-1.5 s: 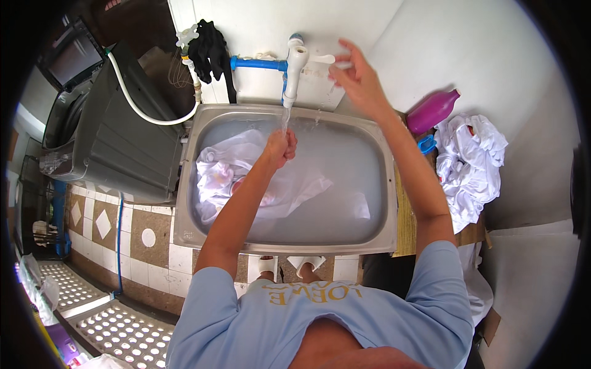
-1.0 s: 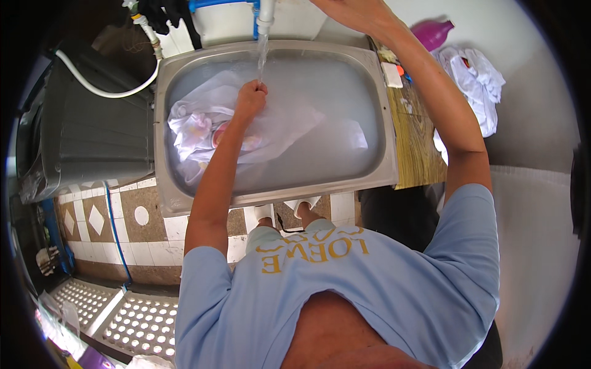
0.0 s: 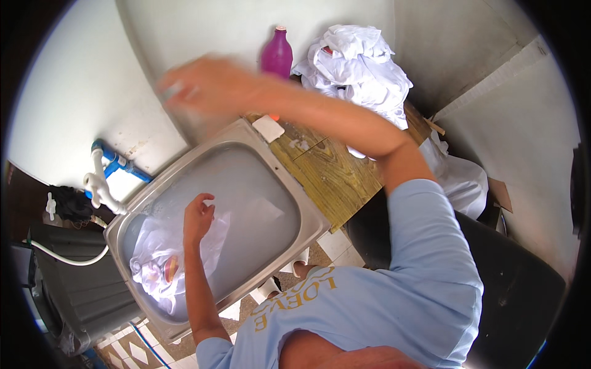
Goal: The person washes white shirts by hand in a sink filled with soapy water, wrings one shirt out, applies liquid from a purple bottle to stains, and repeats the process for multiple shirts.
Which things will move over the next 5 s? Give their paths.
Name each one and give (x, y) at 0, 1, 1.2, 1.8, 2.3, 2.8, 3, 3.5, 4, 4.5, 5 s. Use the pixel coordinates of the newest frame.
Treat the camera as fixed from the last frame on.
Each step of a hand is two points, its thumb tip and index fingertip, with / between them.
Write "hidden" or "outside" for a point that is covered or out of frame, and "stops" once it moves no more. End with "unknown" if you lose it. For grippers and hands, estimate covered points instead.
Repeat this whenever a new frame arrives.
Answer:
white Dickies T-shirt: (351, 48) (459, 122) (462, 209) (415, 264) (413, 271) (390, 284) (385, 285) (383, 308) (354, 290) (377, 282) (365, 307)
left hand: (214, 207)/(214, 200) (374, 156)/(372, 114) (445, 219)/(452, 179) (371, 211)/(388, 201) (387, 219)/(385, 212) (408, 240)/(414, 230) (419, 268)/(434, 246) (454, 275)/(463, 269) (351, 261)/(362, 247) (358, 260)/(362, 255) (365, 271)/(368, 265)
right hand: (180, 100)/(173, 84) (537, 66)/(524, 47) (557, 131)/(549, 112) (526, 271)/(527, 255) (522, 288)/(525, 277) (515, 283)/(515, 270) (503, 286)/(504, 275) (352, 299)/(377, 283) (396, 290)/(401, 275) (413, 307)/(418, 298) (414, 304)/(410, 295)

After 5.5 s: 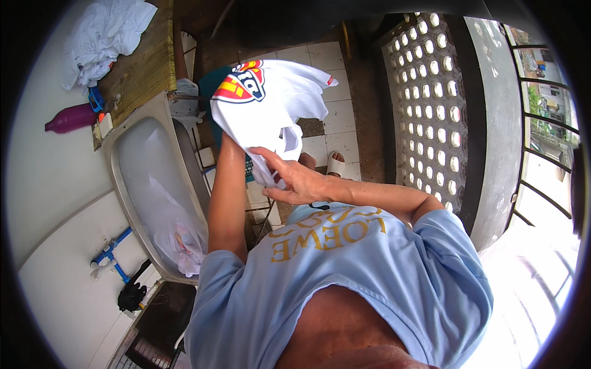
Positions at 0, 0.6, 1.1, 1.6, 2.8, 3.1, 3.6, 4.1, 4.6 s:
white Dickies T-shirt: (266, 106) (258, 111) (253, 116) (194, 116) (178, 67) (171, 101) (154, 119) (167, 46) (152, 75)
left hand: (257, 95)/(262, 91) (231, 109)/(235, 103) (218, 115)/(221, 109) (132, 132)/(134, 121) (101, 136)/(100, 121) (97, 148)/(94, 130) (111, 167)/(107, 147) (222, 184)/(222, 171) (111, 103)/(115, 67)
right hand: (271, 184)/(258, 150) (322, 91)/(323, 80) (312, 76)/(313, 73) (308, 72)/(294, 81) outside outside/(206, 16) outside/(156, 21) outside (79, 62)/(99, 74)

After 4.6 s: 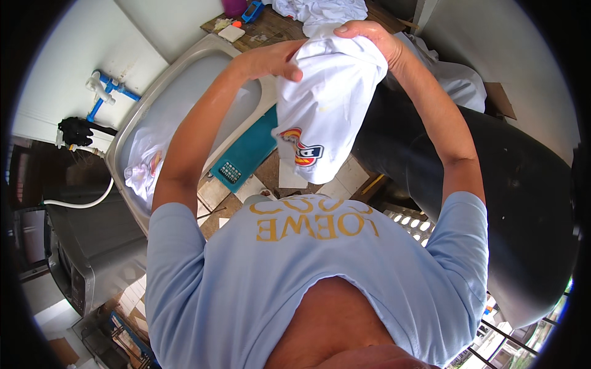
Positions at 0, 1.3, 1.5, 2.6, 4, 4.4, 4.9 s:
white Dickies T-shirt: (328, 101) (190, 62) (176, 60) (210, 100) (196, 85) (207, 85) (208, 97)

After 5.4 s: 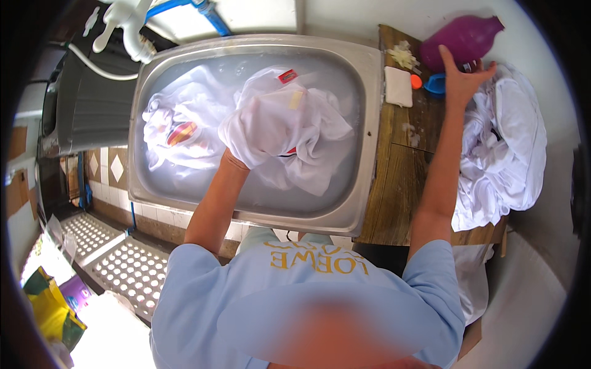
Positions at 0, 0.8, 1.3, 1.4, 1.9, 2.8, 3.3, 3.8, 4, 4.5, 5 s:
white Dickies T-shirt: (284, 125) (233, 140) (197, 159) (197, 159) (196, 160) (266, 131) (260, 137) (253, 110) (242, 111) (228, 96) (228, 96)
purple plastic bottle: (461, 42) (362, 48) (295, 96) (295, 96) (299, 96) (390, 51) (453, 41) stops
left hand: (284, 130)/(279, 102) (256, 135)/(247, 106) (245, 131)/(238, 102) (245, 130)/(238, 104) (252, 130)/(244, 102) (246, 132)/(248, 117) (219, 154)/(220, 130) (221, 88)/(228, 64) (207, 94)/(215, 72) (169, 91)/(171, 85) (309, 85)/(313, 85)
right hand: (441, 49)/(488, 63) (357, 76)/(376, 19) (322, 116)/(306, 63) (323, 115)/(305, 63) (330, 113)/(307, 62) (369, 72)/(408, 31) (440, 31)/(476, 43) (303, 119)/(324, 82) (277, 120)/(286, 88) (300, 85)/(300, 76) (308, 55)/(299, 62)

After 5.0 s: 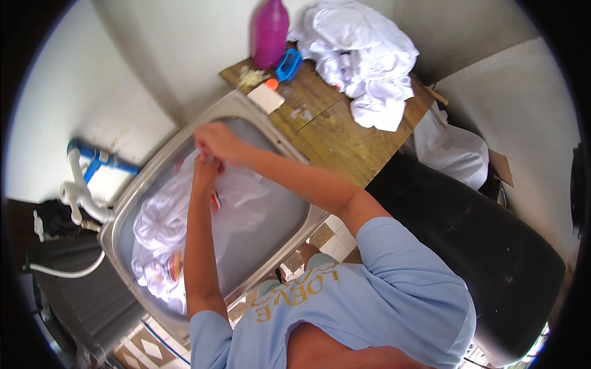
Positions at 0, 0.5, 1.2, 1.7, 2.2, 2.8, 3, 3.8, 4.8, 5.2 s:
white Dickies T-shirt: (360, 37) (360, 37) (394, 7) outside (441, 5) (476, 164) (454, 201) (394, 251) (336, 233) (384, 270)
left hand: (217, 154)/(219, 152) (225, 169)/(229, 170) (249, 156)/(254, 156) (330, 90)/(332, 71) (414, 19)/outside (443, 78)/(445, 71) (442, 102)/(448, 97) (461, 237)/(460, 223) (512, 215)/(498, 145) (372, 286)/(371, 264)
right hand: (199, 136)/(198, 146) (354, 31)/(360, 19) outside unknown

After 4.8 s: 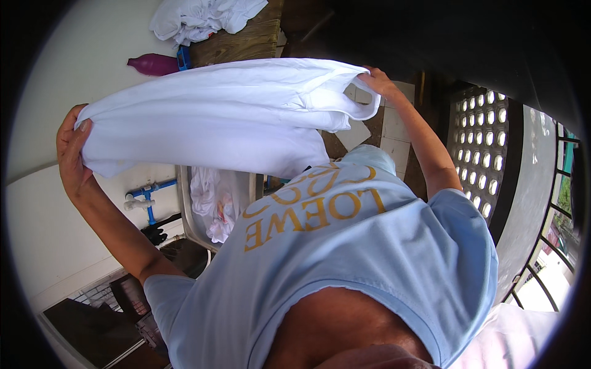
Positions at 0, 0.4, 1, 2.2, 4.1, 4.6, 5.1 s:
white Dickies T-shirt: (226, 111) (281, 96) (280, 70) (345, 69) outside (417, 1) (402, 4)
left hand: (87, 121)/(90, 108) (218, 122)/(217, 110) (228, 35)/(250, 31) (317, 115)/(316, 114) (329, 93)/(340, 96) (339, 69)/(362, 70) (293, 57)/(297, 57)
right hand: (360, 73)/(361, 68) (277, 32)/(258, 19) (303, 94)/(302, 68) (406, 97)/(403, 88) unknown

